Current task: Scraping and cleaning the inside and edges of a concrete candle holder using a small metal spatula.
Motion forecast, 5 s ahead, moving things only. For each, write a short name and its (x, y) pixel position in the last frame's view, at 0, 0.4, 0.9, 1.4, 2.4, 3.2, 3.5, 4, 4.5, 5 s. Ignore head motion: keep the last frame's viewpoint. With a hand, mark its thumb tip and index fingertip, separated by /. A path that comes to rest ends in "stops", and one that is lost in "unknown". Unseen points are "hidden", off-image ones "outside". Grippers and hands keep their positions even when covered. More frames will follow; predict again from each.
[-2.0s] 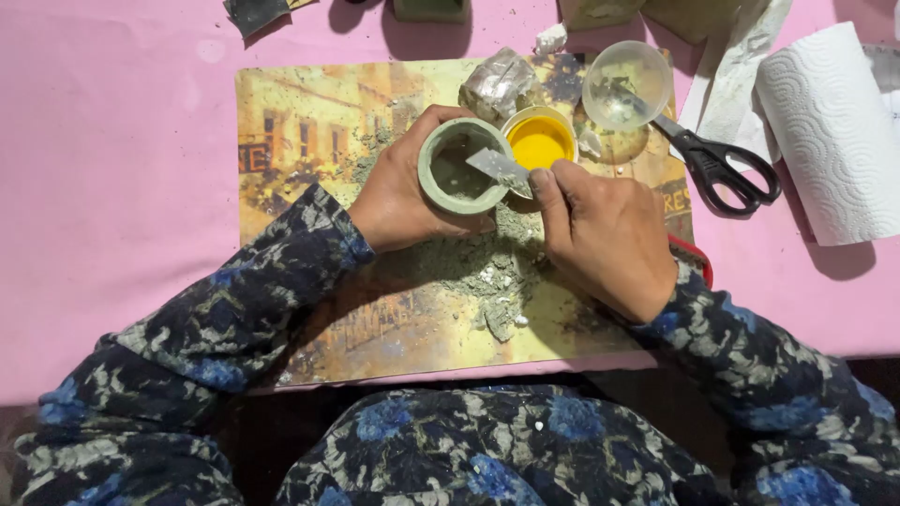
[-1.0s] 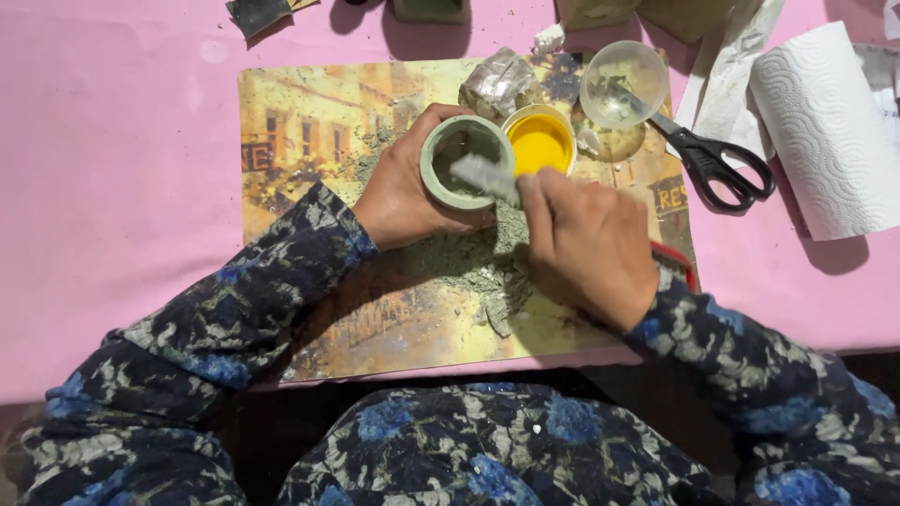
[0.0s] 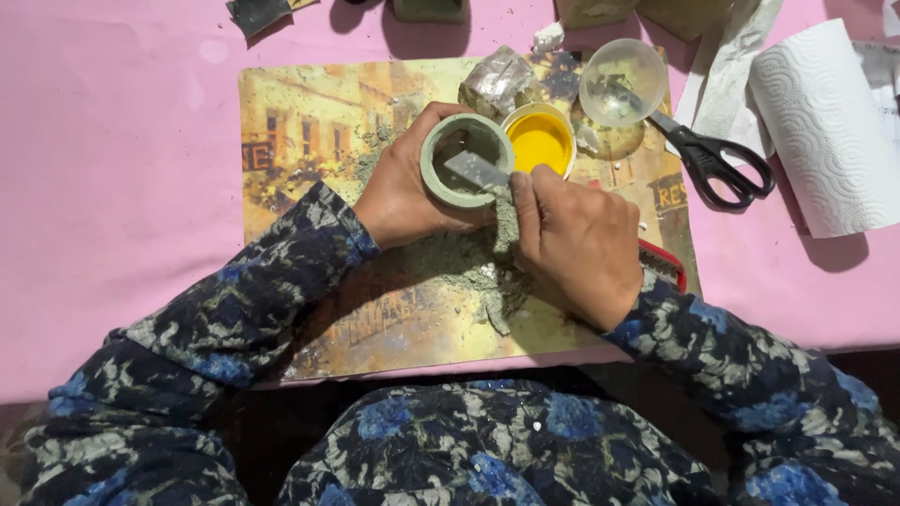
red-handled utility knife with metal blade: (487, 174) (483, 176) (488, 166) (486, 160) (481, 165) (483, 198) (485, 173) (479, 177) (495, 167) (558, 128)
left hand: (491, 223)/(478, 123) (490, 222)/(479, 124) (491, 222)/(477, 123) (494, 212)/(473, 119) (495, 215)/(474, 120) (496, 218)/(474, 116) (494, 217)/(473, 118) (495, 214)/(474, 116) (497, 214)/(474, 118) (486, 202)/(464, 115)
right hand: (515, 179)/(542, 209) (511, 181)/(536, 212) (515, 170)/(536, 203) (512, 164)/(534, 198) (510, 171)/(533, 202) (511, 201)/(531, 229) (514, 178)/(534, 211) (509, 181)/(530, 212) (523, 174)/(546, 205) (583, 132)/(590, 159)

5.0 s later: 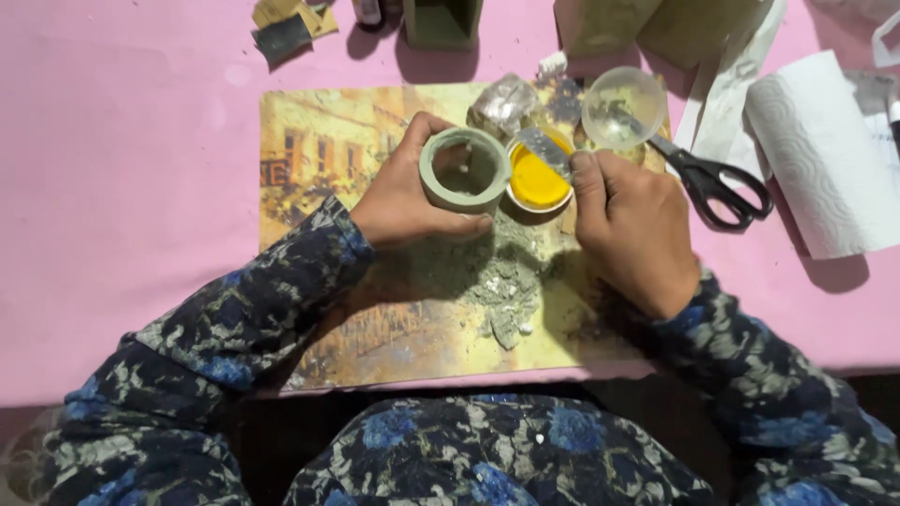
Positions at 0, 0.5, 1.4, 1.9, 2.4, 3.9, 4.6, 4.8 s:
round grey-green concrete candle holder: (464, 170) (460, 194) (476, 203) (479, 215) (454, 164) (452, 161) (478, 217) (478, 218)
red-handled utility knife with metal blade: (553, 155) (577, 135) (569, 143) (566, 145) (566, 144) (563, 142) (498, 167) (497, 170)
left hand: (484, 224)/(464, 142) (435, 167)/(479, 141) (505, 264)/(464, 151) (490, 282)/(484, 170) (471, 225)/(460, 113) (470, 220)/(466, 130) (481, 275)/(490, 176) (479, 275)/(488, 175)
right hand: (576, 159)/(584, 183) (604, 136)/(613, 164) (592, 143)/(618, 177) (588, 146)/(615, 179) (589, 144)/(617, 180) (582, 146)/(610, 176) (524, 160)/(530, 160) (525, 160)/(531, 163)

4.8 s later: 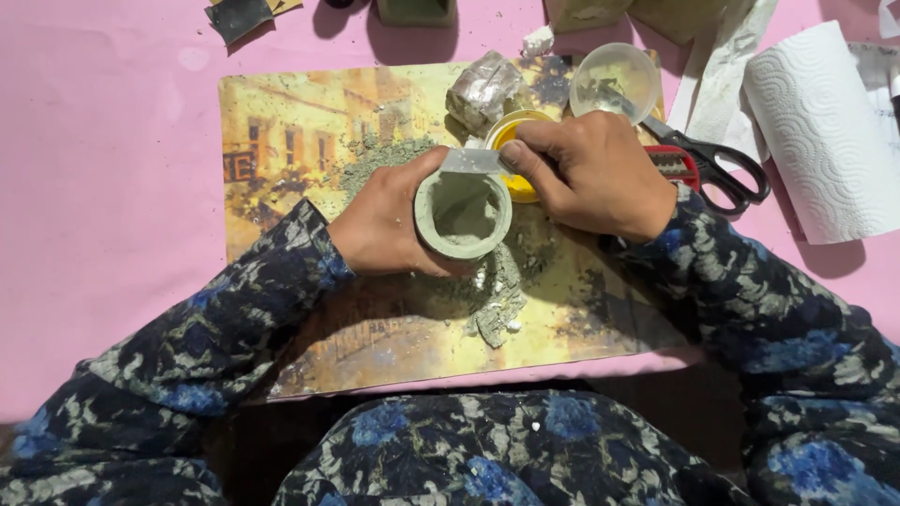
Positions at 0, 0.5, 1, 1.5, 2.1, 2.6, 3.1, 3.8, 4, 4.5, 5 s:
red-handled utility knife with metal blade: (481, 162) (499, 168) (504, 206) (495, 179) (487, 175) (482, 162) (483, 240) (505, 225) (497, 182) (494, 224) (487, 184)
right hand: (510, 151)/(516, 154) (524, 158)/(535, 173) (534, 196)/(557, 211) (524, 173)/(532, 191) (515, 170)/(534, 194) (511, 160)/(530, 181) (514, 240)/(539, 260) (534, 229)/(549, 247) (526, 183)/(548, 209) (522, 228)/(537, 241) (512, 185)/(533, 211)

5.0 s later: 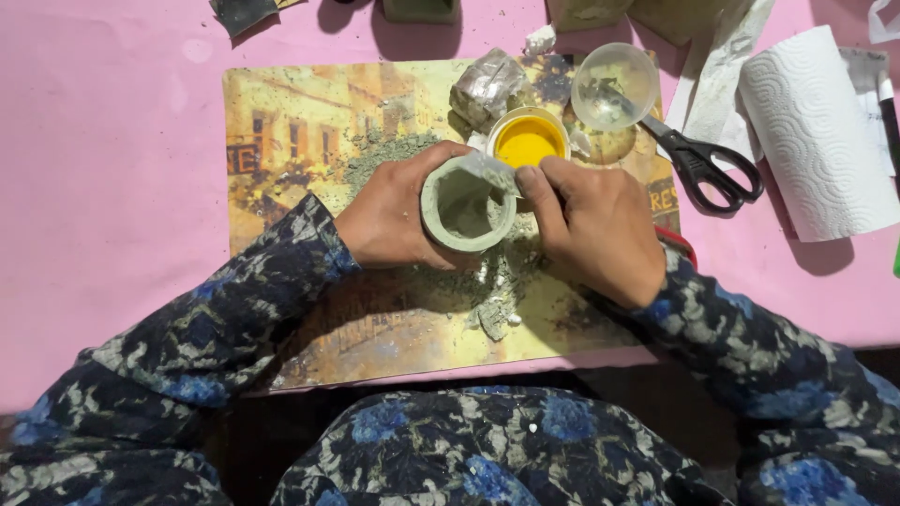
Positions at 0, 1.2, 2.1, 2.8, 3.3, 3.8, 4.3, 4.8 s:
red-handled utility knife with metal blade: (496, 173) (502, 193) (494, 154) (493, 174) (499, 182) (493, 159) (488, 228) (485, 153)
right hand: (523, 174)/(542, 202) (535, 193)/(552, 218) (522, 154)/(539, 177) (523, 177)/(542, 207) (528, 188)/(547, 216) (525, 159)/(543, 191) (519, 225)/(531, 237) (512, 148)/(513, 151)

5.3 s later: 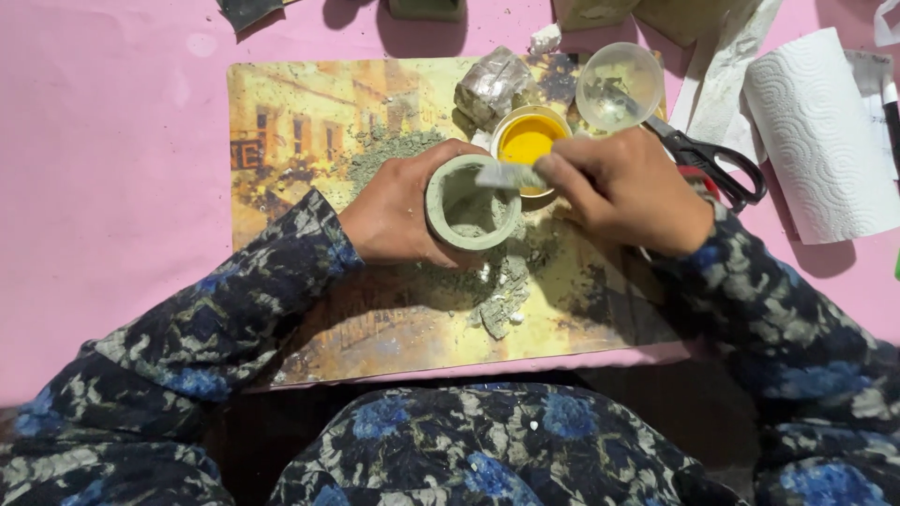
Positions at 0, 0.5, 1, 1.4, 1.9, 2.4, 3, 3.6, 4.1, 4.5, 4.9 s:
round grey-green concrete candle holder: (472, 202) (476, 205) (475, 203) (472, 205) (475, 205) (473, 203) (467, 190) (443, 159) (448, 158) (469, 175) (472, 173)
red-handled utility knife with metal blade: (515, 176) (488, 148) (474, 150) (516, 195) (509, 189) (495, 163) (547, 164) (535, 237) (532, 228) (548, 141) (513, 146)
left hand: (473, 269)/(485, 159) (476, 267)/(487, 156) (476, 268)/(489, 156) (471, 269)/(487, 160) (474, 268)/(490, 158) (472, 266)/(485, 156) (477, 252)/(484, 152) (444, 190)/(451, 99) (453, 219)/(457, 105) (484, 248)/(483, 117) (481, 234)/(482, 130)
right hand: (542, 166)/(560, 187) (515, 138)/(524, 145) (496, 138)/(514, 147) (541, 174)/(566, 182) (536, 180)/(571, 195) (521, 152)/(534, 163) (568, 171)/(598, 188) (521, 281)/(556, 213) (553, 215)/(568, 219) (574, 149)/(592, 164) (536, 154)/(556, 169)

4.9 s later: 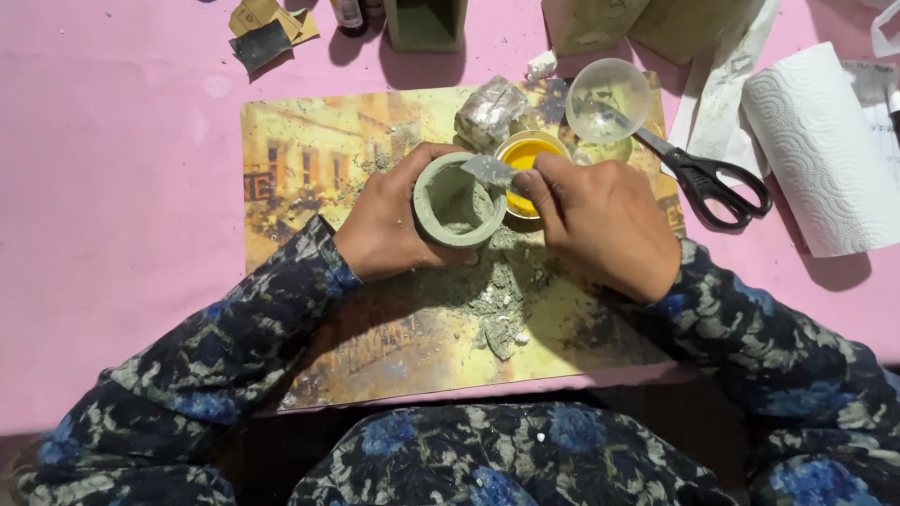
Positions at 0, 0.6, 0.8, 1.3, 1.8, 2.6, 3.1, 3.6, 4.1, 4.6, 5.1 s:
round grey-green concrete candle holder: (460, 200) (458, 201) (459, 201) (459, 201) (460, 201) (459, 200) (460, 199) (458, 199) (459, 199) (460, 194) (432, 192)
red-handled utility knife with metal blade: (496, 173) (484, 203) (490, 194) (482, 200) (476, 204) (471, 200) (504, 193) (490, 212) (487, 214) (497, 189) (567, 178)
left hand: (471, 256)/(467, 158) (474, 255)/(464, 163) (475, 254)/(463, 162) (474, 254)/(461, 162) (475, 253)/(463, 161) (476, 248)/(462, 160) (475, 252)/(461, 160) (476, 252)/(462, 162) (477, 252)/(462, 162) (476, 247)/(462, 156) (436, 218)/(454, 149)
right hand: (518, 179)/(540, 192) (506, 214)/(533, 226) (513, 204)/(529, 224) (506, 211)/(530, 230) (499, 214)/(526, 233) (492, 209)/(517, 231) (525, 200)/(547, 231) (509, 224)/(531, 244) (508, 229)/(528, 242) (520, 200)/(533, 218) (548, 199)/(590, 191)

